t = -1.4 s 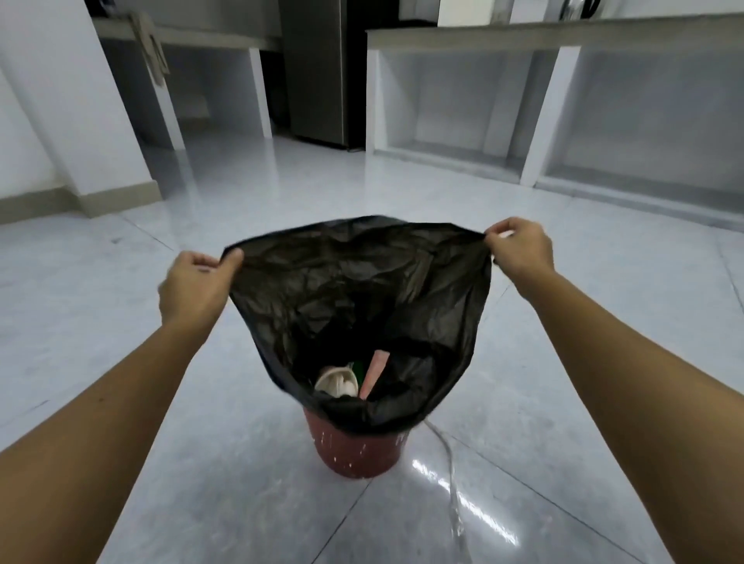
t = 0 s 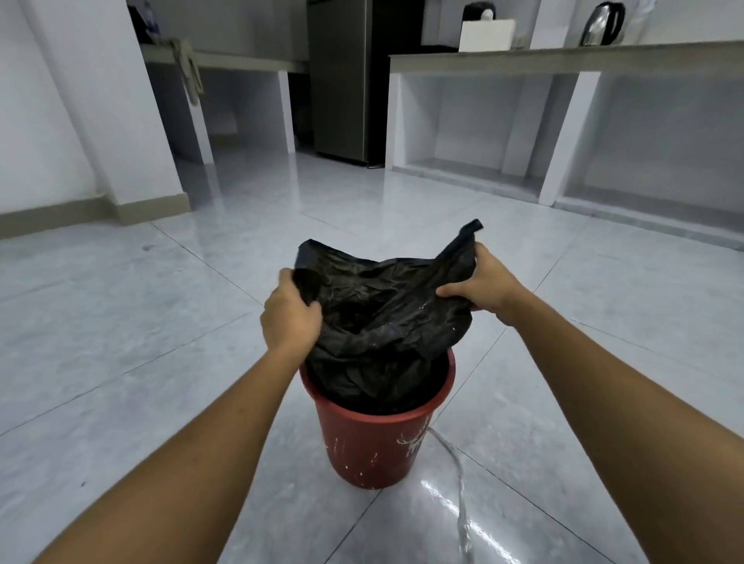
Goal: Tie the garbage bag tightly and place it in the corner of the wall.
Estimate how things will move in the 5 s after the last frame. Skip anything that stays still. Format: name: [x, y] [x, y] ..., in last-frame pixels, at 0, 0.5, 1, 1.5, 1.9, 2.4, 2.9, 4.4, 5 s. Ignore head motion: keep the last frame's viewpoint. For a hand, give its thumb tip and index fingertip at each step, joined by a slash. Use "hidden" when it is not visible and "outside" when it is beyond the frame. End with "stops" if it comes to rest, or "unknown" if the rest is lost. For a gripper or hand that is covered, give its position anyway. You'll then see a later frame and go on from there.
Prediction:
black garbage bag: [381, 326] [384, 336] [384, 343] [381, 349] [384, 353] [373, 355] [372, 363] stops
translucent plastic tie strip: [462, 491] [462, 491] [462, 491] [462, 491] [462, 491] [462, 491] [462, 491] [501, 381] [432, 357]
left hand: [311, 302]/[294, 280] [384, 313]/[380, 284] [379, 312]/[391, 307] [373, 312]/[388, 303] [380, 316]/[387, 311] [359, 306]/[355, 287] [374, 326]/[372, 323] [375, 323]/[375, 312] [359, 327]/[368, 313]
right hand: [435, 290]/[453, 253] [406, 272]/[402, 283] [403, 301]/[388, 293] [409, 285]/[403, 275] [404, 290]/[396, 284] [381, 311]/[369, 288] [391, 308]/[381, 303] [489, 342]/[486, 348] [408, 333]/[397, 345]

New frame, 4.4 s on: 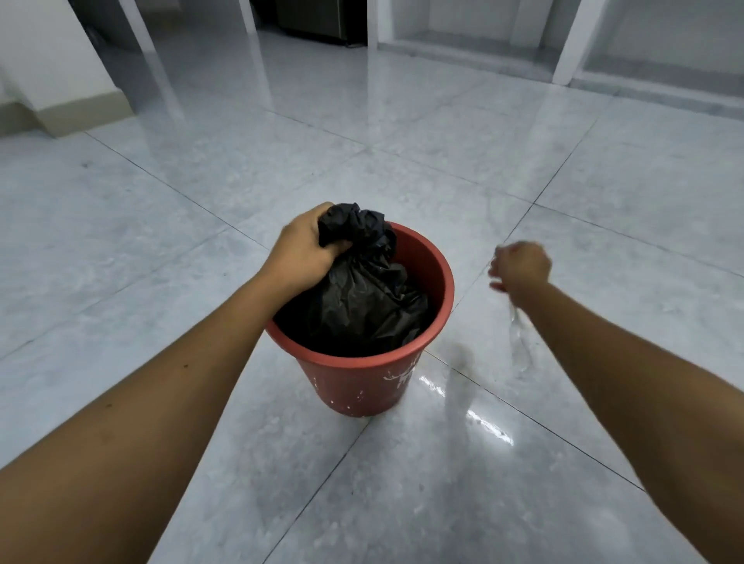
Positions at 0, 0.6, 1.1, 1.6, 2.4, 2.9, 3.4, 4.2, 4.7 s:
black garbage bag: [360, 291] [357, 291] [360, 289] [348, 280] [357, 285] [366, 281] [390, 287] [400, 274] [401, 281]
translucent plastic tie strip: [515, 308] [444, 288] [433, 284] [360, 299] [354, 302] [366, 254] [403, 251] [410, 249] [407, 262]
left hand: [351, 241]/[351, 227] [331, 248]/[342, 229] [324, 233]/[313, 235] [357, 274]/[350, 271] [358, 269]/[356, 272] [349, 270]/[343, 259] [339, 271]/[335, 223] [382, 246]/[371, 178] [381, 235]/[389, 214]
right hand: [495, 255]/[490, 263] [396, 251]/[382, 268] [375, 262]/[381, 268] [355, 255]/[362, 255] [359, 258]/[360, 256] [398, 238]/[395, 247] [454, 218]/[450, 226] [439, 194]/[431, 212] [409, 230]/[426, 234]

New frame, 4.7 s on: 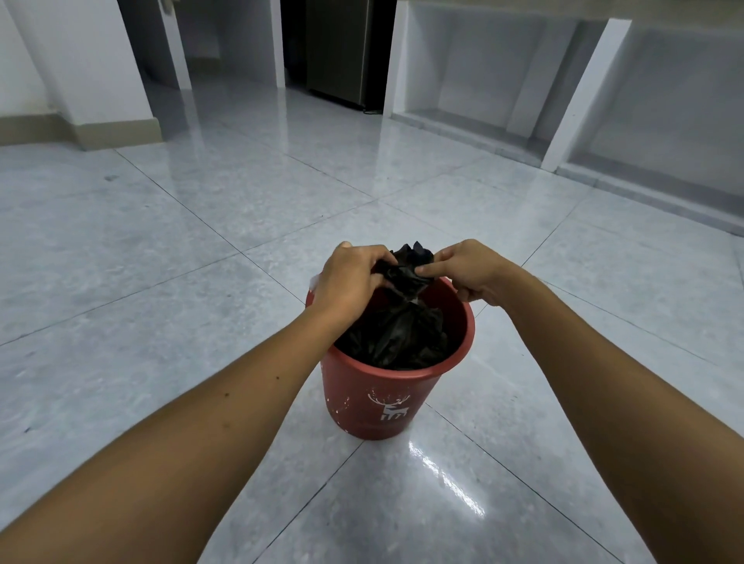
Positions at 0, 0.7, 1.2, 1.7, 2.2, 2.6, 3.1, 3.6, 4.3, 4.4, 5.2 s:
black garbage bag: [401, 316] [412, 65] hidden hidden outside outside outside outside [10, 83] stops
translucent plastic tie strip: [409, 300] outside hidden hidden outside outside outside outside [2, 67] outside hidden
left hand: [389, 274]/[398, 258] outside unknown
right hand: [413, 273]/[427, 279] outside unknown

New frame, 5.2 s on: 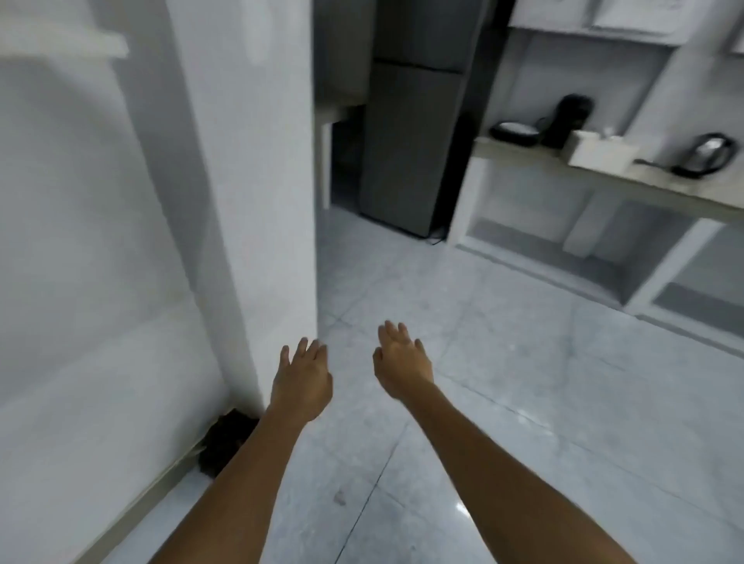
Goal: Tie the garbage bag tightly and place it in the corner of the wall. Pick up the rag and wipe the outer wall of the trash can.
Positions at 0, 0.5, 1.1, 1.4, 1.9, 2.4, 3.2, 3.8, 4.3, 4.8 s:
left hand: [325, 366]/[322, 339] [700, 470]/[720, 441] unknown
right hand: [381, 346]/[382, 322] outside unknown

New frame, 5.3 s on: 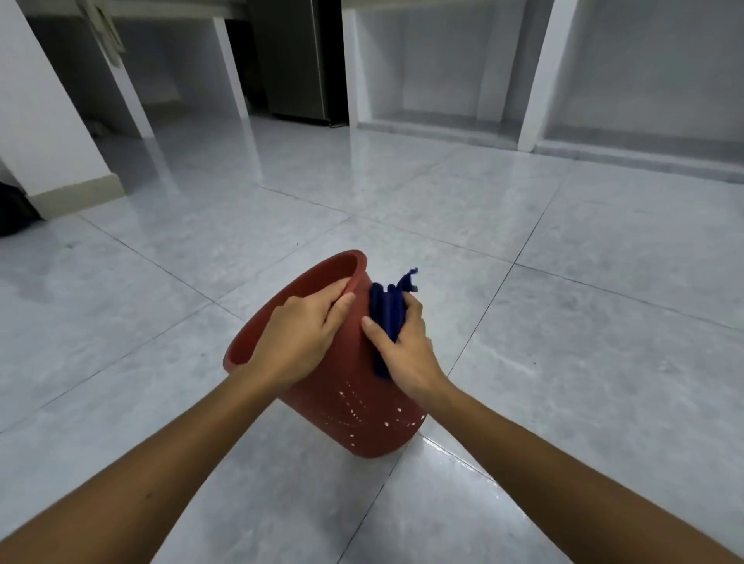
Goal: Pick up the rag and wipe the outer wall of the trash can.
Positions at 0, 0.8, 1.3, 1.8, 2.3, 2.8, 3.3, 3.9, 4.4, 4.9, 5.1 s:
red plastic trash can: [337, 366] [358, 385] [367, 376] [376, 368] [356, 354] [379, 335] [366, 345] [371, 336] [358, 336] [365, 357] [375, 359]
dark blue rag: [388, 316] [409, 327] [436, 341] [441, 339] [433, 331] [456, 325] [432, 328] [450, 339] [437, 336] [427, 320] [429, 322]
left hand: [350, 293]/[355, 269] [323, 312]/[339, 270] [355, 292]/[362, 254] [340, 367]/[347, 304] [320, 311]/[320, 265] [356, 369]/[375, 309] [344, 313]/[352, 271] [327, 360]/[356, 309] [343, 309]/[356, 266] [346, 300]/[358, 260] [369, 295]/[380, 259]
right hand: [363, 317]/[391, 291] [407, 319]/[404, 319] [437, 339]/[434, 336] [442, 333]/[442, 333] [431, 325]/[434, 314] [456, 320]/[457, 313] [429, 321]/[428, 312] [451, 329]/[452, 329] [434, 331]/[439, 326] [423, 317]/[420, 315] [422, 304]/[422, 307]

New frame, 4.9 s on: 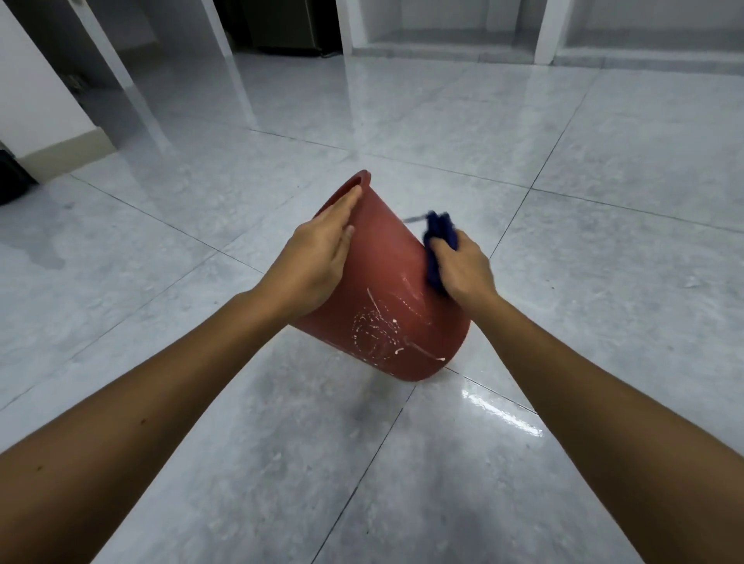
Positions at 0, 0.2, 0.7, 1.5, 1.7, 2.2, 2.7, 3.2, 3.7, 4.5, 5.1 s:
red plastic trash can: [374, 283] [385, 284] [390, 267] [371, 277] [364, 276] [376, 277] [358, 268] [367, 290] [363, 283] [368, 263] [368, 291]
dark blue rag: [438, 247] [440, 248] [460, 257] [403, 214] [443, 275] [441, 266] [398, 230] [385, 205] [396, 235] [443, 270] [424, 253]
left hand: [349, 221]/[360, 177] [374, 214]/[383, 173] [295, 290]/[317, 250] [330, 243]/[368, 188] [334, 217]/[354, 169] [327, 234]/[326, 183] [306, 247]/[320, 206] [343, 227]/[350, 178] [334, 223]/[326, 173] [304, 294]/[287, 232] [338, 231]/[347, 187]
right hand: [434, 241]/[431, 241] [432, 227]/[433, 232] [459, 243]/[462, 246] [398, 211]/[392, 196] [438, 263]/[437, 262] [441, 260]/[443, 250] [391, 239]/[396, 205] [381, 204]/[381, 185] [395, 237]/[398, 216] [445, 270]/[449, 253] [422, 247]/[417, 240]

